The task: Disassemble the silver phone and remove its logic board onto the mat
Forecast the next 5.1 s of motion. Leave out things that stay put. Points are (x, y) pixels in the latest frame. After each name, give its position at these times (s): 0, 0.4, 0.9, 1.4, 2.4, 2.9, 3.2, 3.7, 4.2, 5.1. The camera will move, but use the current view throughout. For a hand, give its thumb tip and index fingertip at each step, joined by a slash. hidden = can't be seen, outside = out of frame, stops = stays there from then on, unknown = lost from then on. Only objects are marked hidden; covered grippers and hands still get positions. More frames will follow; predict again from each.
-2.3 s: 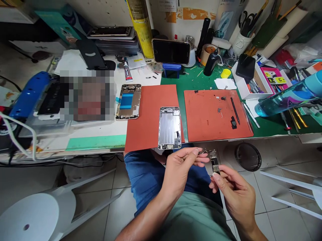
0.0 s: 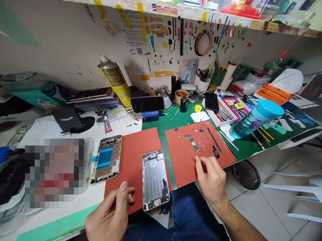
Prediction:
right hand: (198, 161)/(197, 165) (177, 202)/(184, 219) (166, 199)/(170, 219) (166, 205)/(169, 218) unknown

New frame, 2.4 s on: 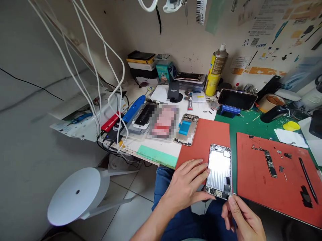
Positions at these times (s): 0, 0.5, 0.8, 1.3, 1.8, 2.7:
left hand: (217, 202)/(211, 171) (212, 192)/(213, 169) stops

